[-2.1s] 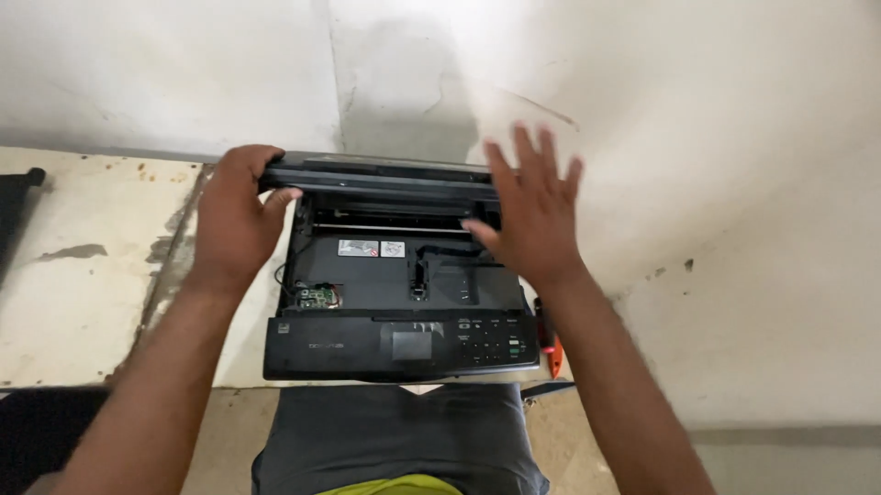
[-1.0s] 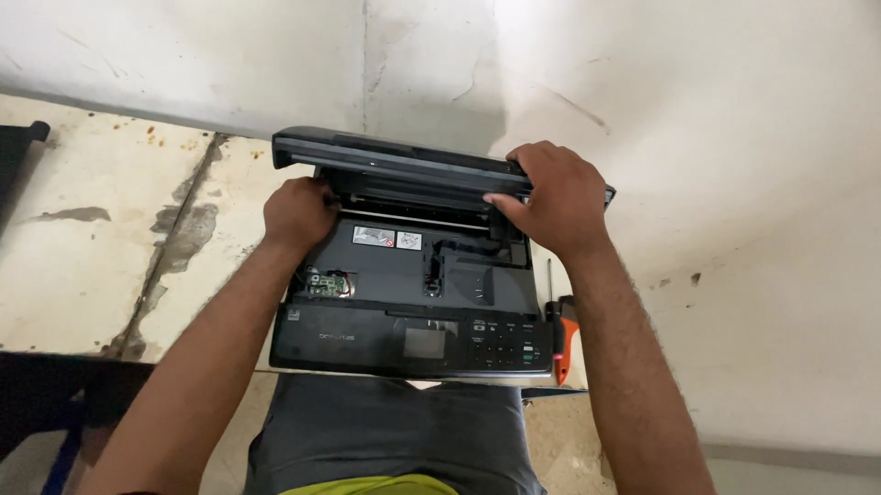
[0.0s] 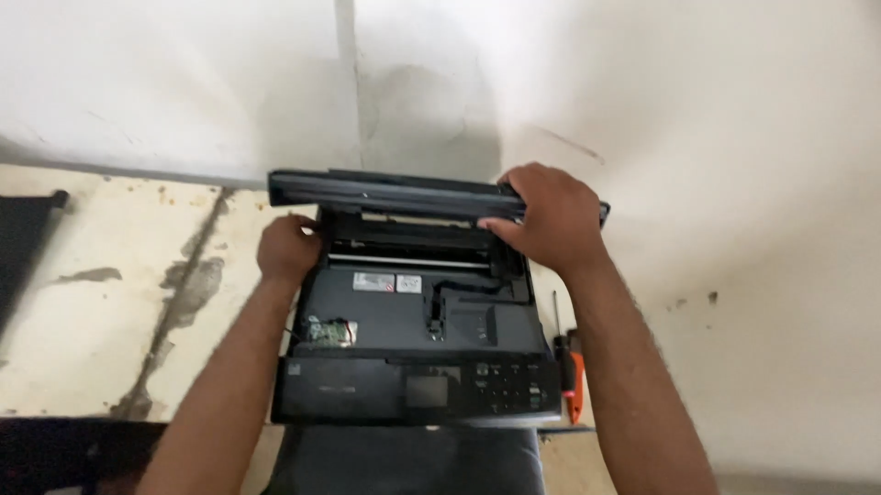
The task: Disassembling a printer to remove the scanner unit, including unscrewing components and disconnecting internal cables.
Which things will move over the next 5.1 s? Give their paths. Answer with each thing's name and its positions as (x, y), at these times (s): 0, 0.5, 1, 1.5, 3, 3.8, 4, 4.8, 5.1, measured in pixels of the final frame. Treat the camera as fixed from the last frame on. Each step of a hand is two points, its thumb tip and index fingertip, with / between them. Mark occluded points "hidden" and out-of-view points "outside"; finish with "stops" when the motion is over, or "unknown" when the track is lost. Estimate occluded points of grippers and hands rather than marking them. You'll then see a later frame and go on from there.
thin black cable: (289, 330) (284, 312) (282, 309) (282, 311) (304, 325) (308, 323) (312, 321) (320, 317) (321, 317)
left hand: (315, 229)/(314, 226) (315, 238)/(318, 238) (302, 263)/(310, 243) (294, 277)/(307, 249) (300, 339)/(290, 326) (288, 341)/(294, 345) (299, 350)/(302, 342) (302, 324)/(306, 327) (297, 329)/(298, 326)

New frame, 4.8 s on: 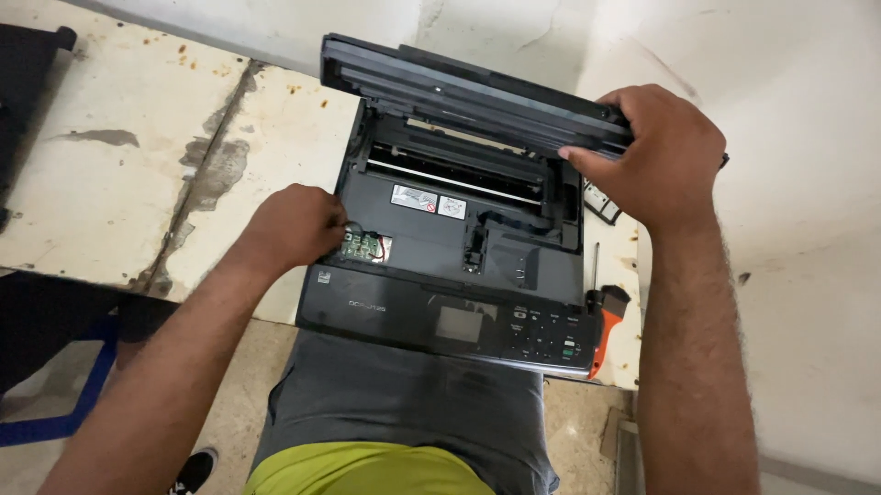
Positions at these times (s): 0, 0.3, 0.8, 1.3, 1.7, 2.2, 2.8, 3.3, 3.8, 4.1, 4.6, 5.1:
black Brother printer: (458, 243) (458, 243) (458, 243) (458, 243) (458, 243) (458, 243) (458, 243) (458, 243) (460, 232) (460, 235) (459, 234) (378, 236)
black scanner unit lid: (512, 104) (514, 104) (524, 104) (513, 107) (511, 107) (506, 121) (478, 179) (471, 189) (467, 194) (467, 198) (465, 201) (401, 211)
left hand: (335, 231)/(337, 234) (327, 234)/(328, 232) (334, 231)/(334, 228) (334, 240)/(334, 243) (324, 248)/(325, 250) (327, 247)/(339, 229) (329, 231)/(311, 222) (331, 247)/(319, 237) (327, 262)/(291, 272) (336, 260)/(319, 259) (299, 252)/(314, 241) (144, 183)/(163, 201)
right hand: (569, 151)/(603, 121) (569, 152)/(598, 113) (573, 154)/(604, 118) (567, 158)/(598, 113) (566, 152)/(601, 114) (568, 166)/(593, 140) (529, 272)/(538, 227) (598, 284)/(643, 258) (590, 293)/(583, 273) (585, 295)/(590, 276) (587, 299)/(571, 294) (550, 314)/(537, 295)

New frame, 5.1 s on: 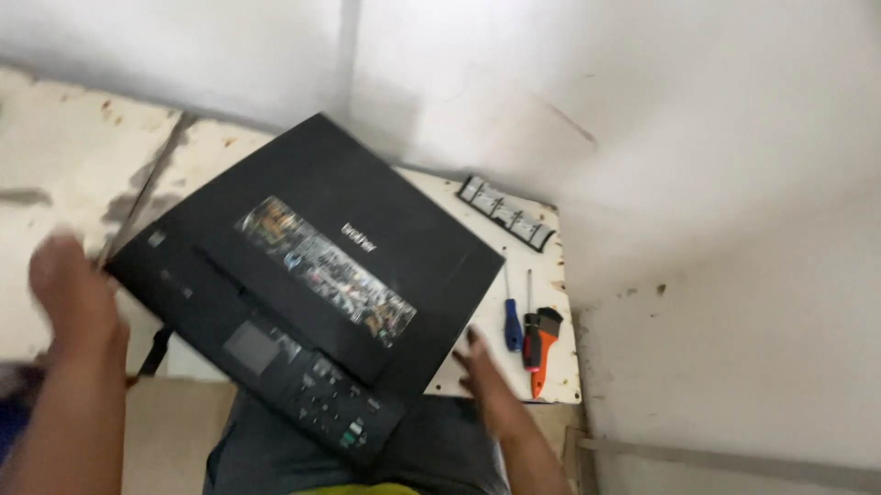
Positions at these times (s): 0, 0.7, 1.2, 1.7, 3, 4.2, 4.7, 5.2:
black Brother printer: (314, 282) (330, 294) (331, 293) (318, 266) (255, 208) stops
black scanner unit lid: (337, 256) (348, 254) (350, 262) (348, 257) (264, 211) stops
grey and black ribbed paper guide cover: (505, 213) (505, 213) (505, 213) (505, 213) (505, 213) (545, 217) (414, 316) (387, 304)
left hand: (59, 245)/(81, 263) (214, 338)/(215, 320) (198, 310)/(196, 289) (205, 201)/(192, 184) (200, 293)/(110, 275) (207, 292)/(121, 263) stops
right hand: (481, 342)/(473, 325) (495, 245)/(483, 247) (500, 290)/(477, 285) (412, 398)/(437, 358) (496, 237)/(507, 225) (536, 261)/(545, 244) (399, 361)/(409, 341) (372, 338)/(396, 325)

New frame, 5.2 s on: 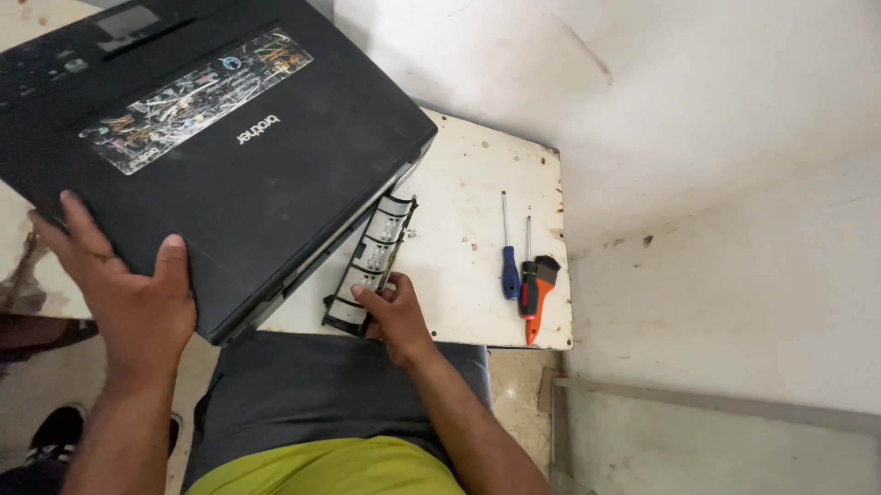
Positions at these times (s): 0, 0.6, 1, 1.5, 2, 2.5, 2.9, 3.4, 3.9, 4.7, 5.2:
black Brother printer: (220, 144) (214, 157) (230, 161) stops
grey and black ribbed paper guide cover: (370, 263) (351, 258) (352, 257) (363, 255) (366, 255) (361, 254) (360, 254) (361, 249) (362, 247) stops
left hand: (175, 230)/(63, 202) (174, 236)/(66, 201) (266, 404)/(261, 366) (335, 362)/(288, 317) (344, 368)/(290, 316) (347, 359)/(288, 308) (341, 360)/(287, 310) (347, 353)/(288, 301) (344, 354)/(283, 304) (343, 349)/(331, 298) (338, 353)/(322, 303)
right hand: (358, 287)/(384, 272) (338, 270)/(354, 259) (340, 272)/(356, 262) (342, 273)/(366, 256) (346, 273)/(367, 255) (377, 267)/(396, 250) (403, 252)/(424, 235) (404, 220)/(418, 207) (316, 319)/(321, 291) (299, 300)/(310, 287) (294, 295)/(307, 287)

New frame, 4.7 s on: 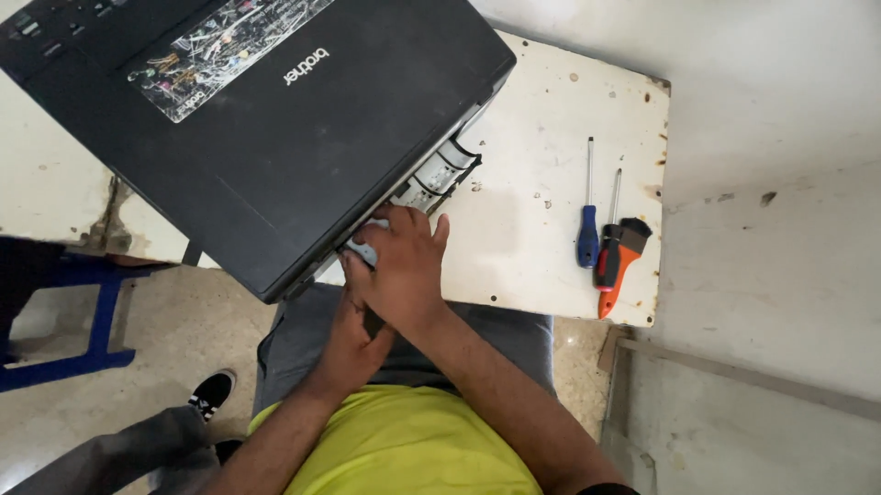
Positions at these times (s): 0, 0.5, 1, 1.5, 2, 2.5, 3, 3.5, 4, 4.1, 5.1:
left hand: (392, 309)/(381, 256) (389, 310)/(373, 259) (395, 305)/(348, 249) (396, 305)/(340, 251) (411, 290)/(357, 254) (374, 278)/(349, 246) (395, 285)/(385, 256) (393, 273)/(395, 252) (381, 289)/(348, 256) (384, 290)/(347, 253) (377, 291)/(342, 251)
right hand: (350, 255)/(360, 242) (345, 249)/(358, 241) (368, 259)/(379, 234) (375, 272)/(407, 216) (378, 264)/(414, 211) (380, 272)/(418, 211) (340, 254)/(406, 173) (329, 249)/(405, 176) (383, 250)/(449, 202) (380, 251)/(445, 204) (358, 255)/(433, 191)

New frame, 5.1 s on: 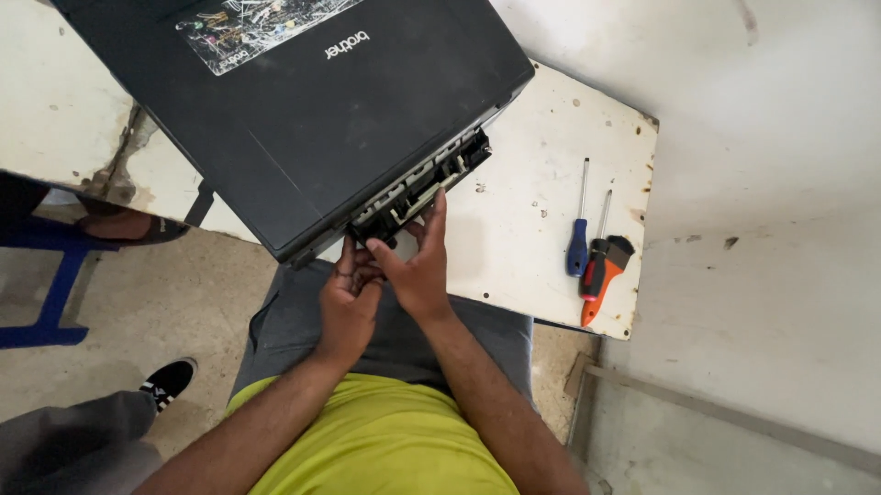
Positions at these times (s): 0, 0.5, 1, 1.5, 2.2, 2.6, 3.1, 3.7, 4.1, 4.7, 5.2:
left hand: (375, 280)/(344, 238) (373, 280)/(348, 241) (377, 286)/(341, 238) (385, 289)/(348, 235) (373, 277)/(347, 237) (365, 280)/(345, 236) (383, 283)/(384, 251) (388, 277)/(386, 265) (399, 284)/(377, 237) (388, 295)/(351, 234) (377, 294)/(344, 237)
right hand: (370, 235)/(447, 186) (362, 249)/(447, 190) (414, 222)/(467, 191) (377, 251)/(390, 217) (359, 232)/(373, 220) (357, 229)/(371, 219) (358, 230)/(373, 224) (358, 227)/(370, 226) (355, 232)/(364, 230) (402, 229)/(439, 205) (388, 225)/(435, 212)

